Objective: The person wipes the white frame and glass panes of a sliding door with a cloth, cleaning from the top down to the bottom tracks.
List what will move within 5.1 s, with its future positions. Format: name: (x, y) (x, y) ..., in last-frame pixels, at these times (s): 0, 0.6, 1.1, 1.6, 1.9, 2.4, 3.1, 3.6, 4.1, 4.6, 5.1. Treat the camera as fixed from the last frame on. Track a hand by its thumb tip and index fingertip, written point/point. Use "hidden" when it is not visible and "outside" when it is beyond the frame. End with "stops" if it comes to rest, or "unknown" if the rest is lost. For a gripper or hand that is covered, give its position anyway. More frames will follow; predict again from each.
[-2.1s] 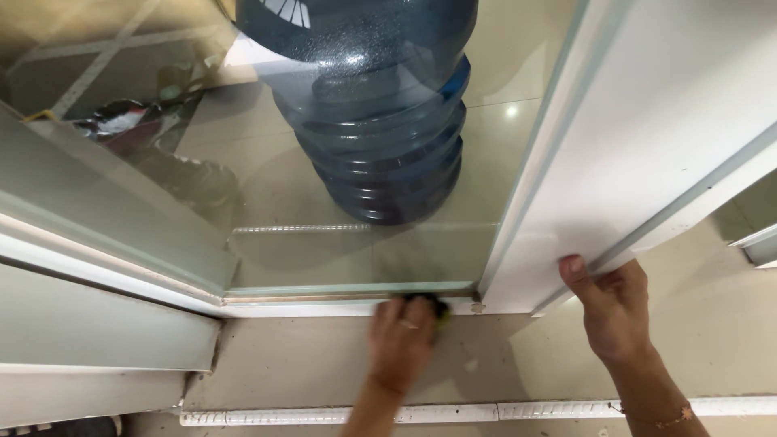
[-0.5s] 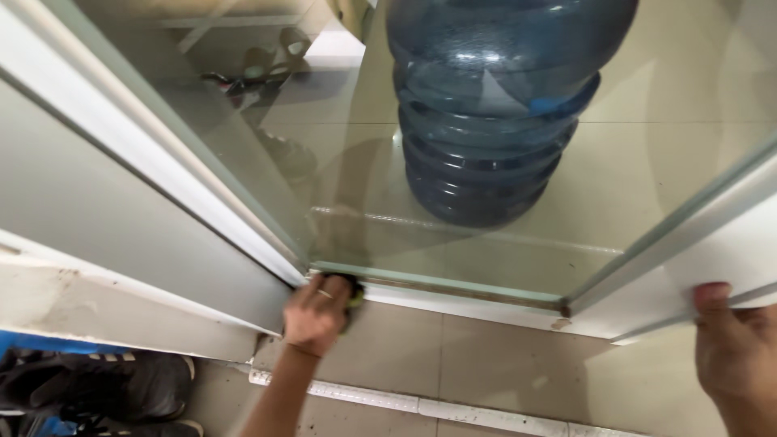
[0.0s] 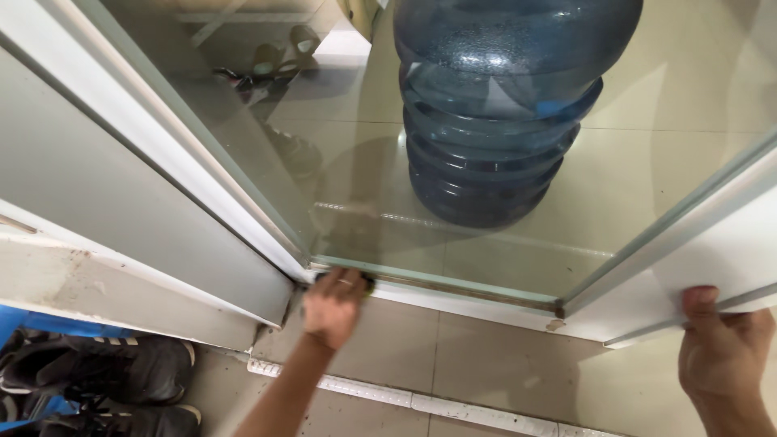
green and black cleaning cloth: (356, 284) (520, 322) (365, 298) (515, 321) (519, 328) (548, 356) (568, 358) (516, 362) (550, 377) (555, 373) (434, 321)
left hand: (354, 292)/(357, 287) (521, 323)/(513, 319) (358, 297)/(362, 292) (513, 322)/(516, 315) (508, 326)/(506, 314) (526, 337)/(513, 341) (560, 342)/(551, 326) (500, 334)/(498, 323) (512, 342)/(514, 332) (510, 361)/(506, 342) (431, 324)/(417, 302)
right hand: (704, 287)/(706, 268) (678, 288)/(674, 285) (700, 295)/(700, 276) (692, 288)/(683, 278) (684, 287)/(673, 283) (696, 289)/(689, 275) (689, 289)/(681, 275) (702, 293)/(691, 276) (684, 295)/(673, 286) (680, 296)/(671, 293) (710, 284)/(706, 272)

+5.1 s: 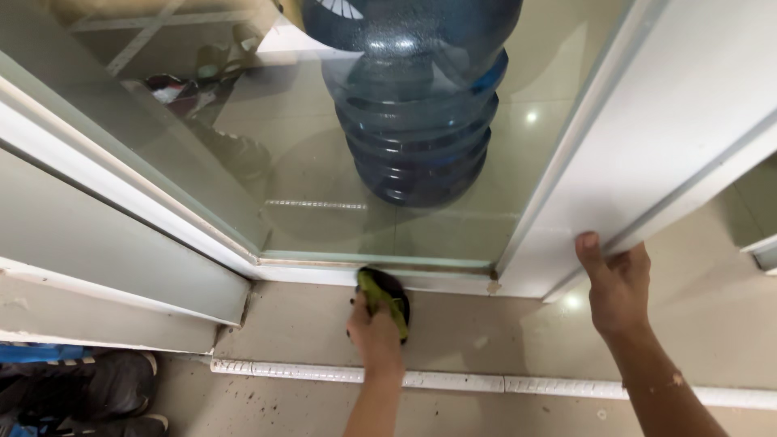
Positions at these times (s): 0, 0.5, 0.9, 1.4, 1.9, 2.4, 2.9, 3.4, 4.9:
green and black cleaning cloth: (385, 300) (490, 334) (606, 322) (671, 229) (648, 219) (625, 227) (607, 249) (598, 262) (558, 282)
left hand: (381, 303)/(369, 286) (480, 345)/(492, 319) (757, 256)/outside (663, 131)/(640, 125) (694, 126)/(675, 135) (714, 116)/(685, 129) (702, 120)/(683, 141) (710, 119)/(684, 138) (680, 119)/(662, 126)
right hand: (585, 233)/(589, 223) (480, 364)/(496, 308) (585, 305)/(609, 309) (639, 233)/(683, 212) (652, 207)/(683, 195) (644, 215)/(663, 216) (629, 234)/(642, 240) (618, 259)/(629, 249) (586, 272)/(587, 254)

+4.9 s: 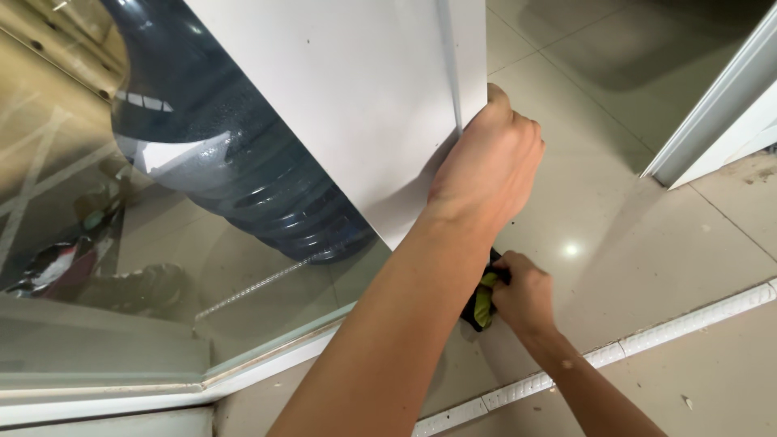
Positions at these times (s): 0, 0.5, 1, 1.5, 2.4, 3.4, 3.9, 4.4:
green and black cleaning cloth: (483, 295) (483, 293) (480, 292) (484, 289) (476, 294) (450, 342) (444, 349) (438, 356)
left hand: (489, 149)/(475, 164) (491, 150)/(475, 171) (484, 148)/(479, 174) (489, 140)/(483, 166) (493, 145)/(484, 167) (497, 149)/(484, 175) (612, 254)/(612, 236) (428, 382)/(409, 349)
right hand: (502, 276)/(497, 260) (500, 276)/(498, 259) (500, 273)/(496, 259) (500, 272)/(499, 257) (451, 282)/(461, 262) (436, 294)/(441, 278) (452, 320)/(453, 303) (454, 343)/(445, 327)

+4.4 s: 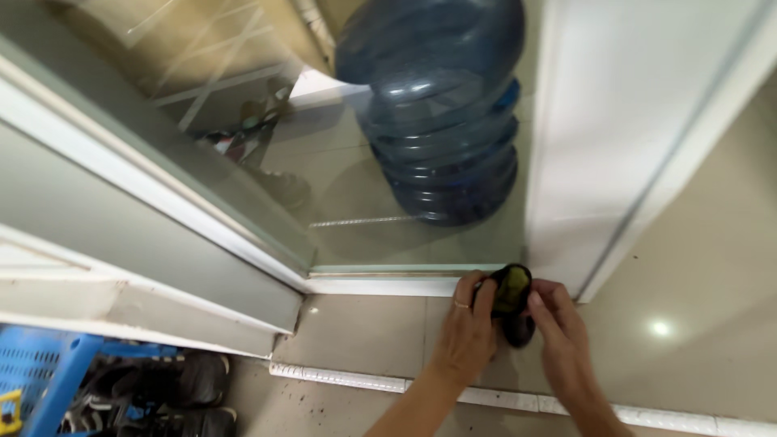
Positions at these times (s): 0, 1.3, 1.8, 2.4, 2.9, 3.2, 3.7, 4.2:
green and black cleaning cloth: (511, 299) (311, 300) (290, 283) (267, 274) (304, 285) (306, 275) stops
left hand: (492, 316)/(491, 281) (304, 320)/(293, 313) (299, 330)/(290, 295) (306, 293)/(273, 266) (330, 308)/(299, 274) (335, 298)/(302, 265) (328, 300)/(303, 263) (327, 298)/(298, 261)
right hand: (531, 293)/(525, 283) (320, 284)/(320, 271) (291, 277)/(299, 263) (270, 275)/(261, 264) (333, 288)/(316, 270) (340, 288)/(321, 269) stops

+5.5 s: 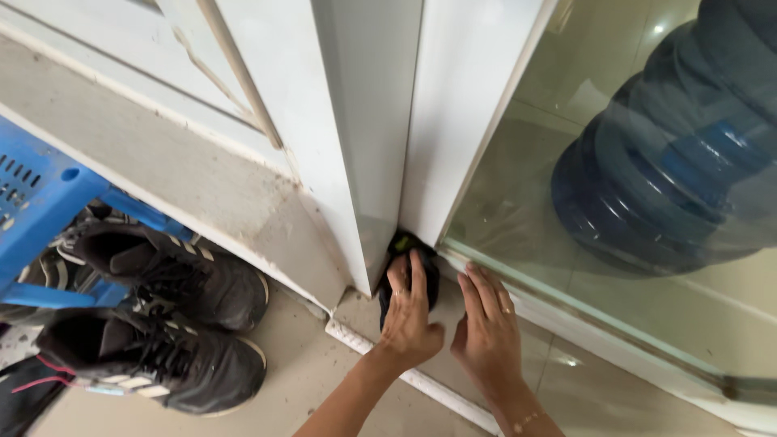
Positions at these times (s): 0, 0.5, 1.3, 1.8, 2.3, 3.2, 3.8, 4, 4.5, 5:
green and black cleaning cloth: (408, 267) (417, 257) (414, 277) (420, 292) (424, 317) (443, 310) (451, 321) (458, 311) (451, 320) (453, 321)
left hand: (431, 322)/(409, 250) (416, 311)/(431, 256) (415, 351)/(423, 290) (456, 407)/(466, 316) (429, 340)/(405, 273) (468, 296)/(403, 245) (439, 295)/(402, 240) (457, 321)/(424, 254) (436, 295)/(404, 254) (441, 287)/(406, 255)
right hand: (470, 312)/(463, 276) (468, 311)/(460, 272) (466, 314)/(461, 272) (467, 329)/(470, 305) (442, 308)/(442, 274) (499, 330)/(492, 281) stops

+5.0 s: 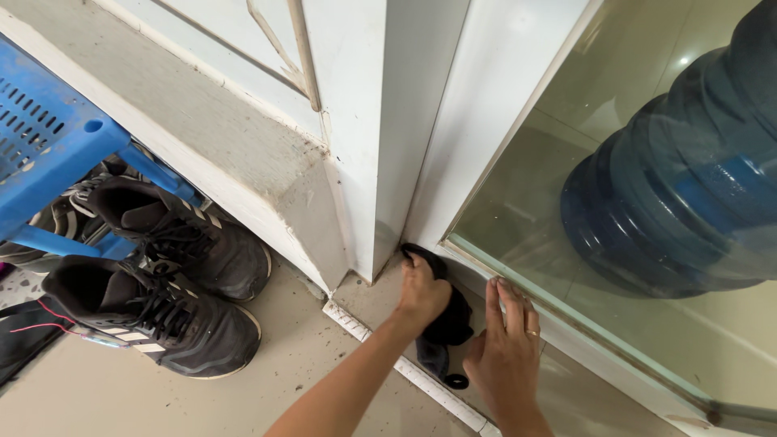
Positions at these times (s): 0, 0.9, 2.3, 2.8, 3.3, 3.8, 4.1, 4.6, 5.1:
green and black cleaning cloth: (447, 316) (452, 307) (460, 313) (466, 356) (456, 311) (410, 230) (417, 219) (407, 208) (437, 170)
left hand: (438, 282)/(408, 247) (450, 293)/(424, 244) (467, 311)/(441, 267) (471, 362)/(472, 334) (416, 325)/(416, 272) (375, 324)/(386, 280) (367, 320)/(385, 278) (278, 127)/(219, 52) (241, 128)/(261, 109)
right hand: (490, 330)/(494, 280) (492, 326)/(496, 277) (484, 329)/(487, 281) (494, 362)/(495, 306) (475, 260)/(489, 241) (400, 256)/(418, 213) (413, 239)/(425, 201) (412, 203)/(449, 149) (375, 210)/(422, 154)

